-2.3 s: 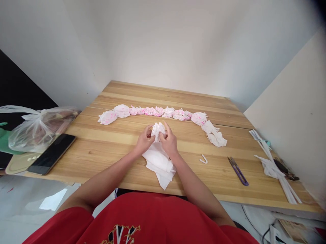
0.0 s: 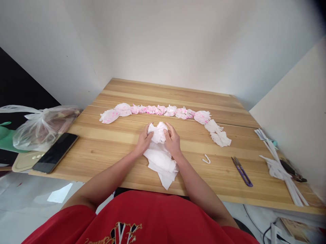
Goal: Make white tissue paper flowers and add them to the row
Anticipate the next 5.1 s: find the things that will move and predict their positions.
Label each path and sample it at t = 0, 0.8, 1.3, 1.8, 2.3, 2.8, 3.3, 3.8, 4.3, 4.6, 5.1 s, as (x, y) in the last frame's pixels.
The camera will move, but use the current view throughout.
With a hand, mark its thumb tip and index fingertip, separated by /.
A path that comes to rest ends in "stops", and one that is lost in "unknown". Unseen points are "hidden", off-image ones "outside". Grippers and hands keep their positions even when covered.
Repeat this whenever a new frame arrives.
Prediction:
left hand: (152, 132)/(152, 123) (152, 130)/(154, 123) (154, 135)/(153, 123) (155, 131)/(155, 132) (158, 134)/(158, 131) (156, 133)/(155, 125) (155, 130)/(154, 123) unknown
right hand: (165, 130)/(165, 123) (164, 131)/(167, 122) (163, 132)/(163, 123) (163, 138)/(160, 124) (163, 131)/(162, 127) stops

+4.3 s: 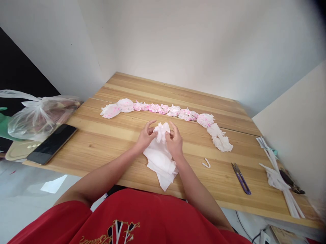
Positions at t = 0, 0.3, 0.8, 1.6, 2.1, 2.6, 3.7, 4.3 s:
right hand: (166, 133)/(168, 122) (166, 133)/(168, 122) (165, 132)/(166, 124) (163, 133)/(163, 125) (161, 134)/(160, 129) (166, 131)/(164, 133) (163, 133)/(164, 138) (164, 131)/(165, 136)

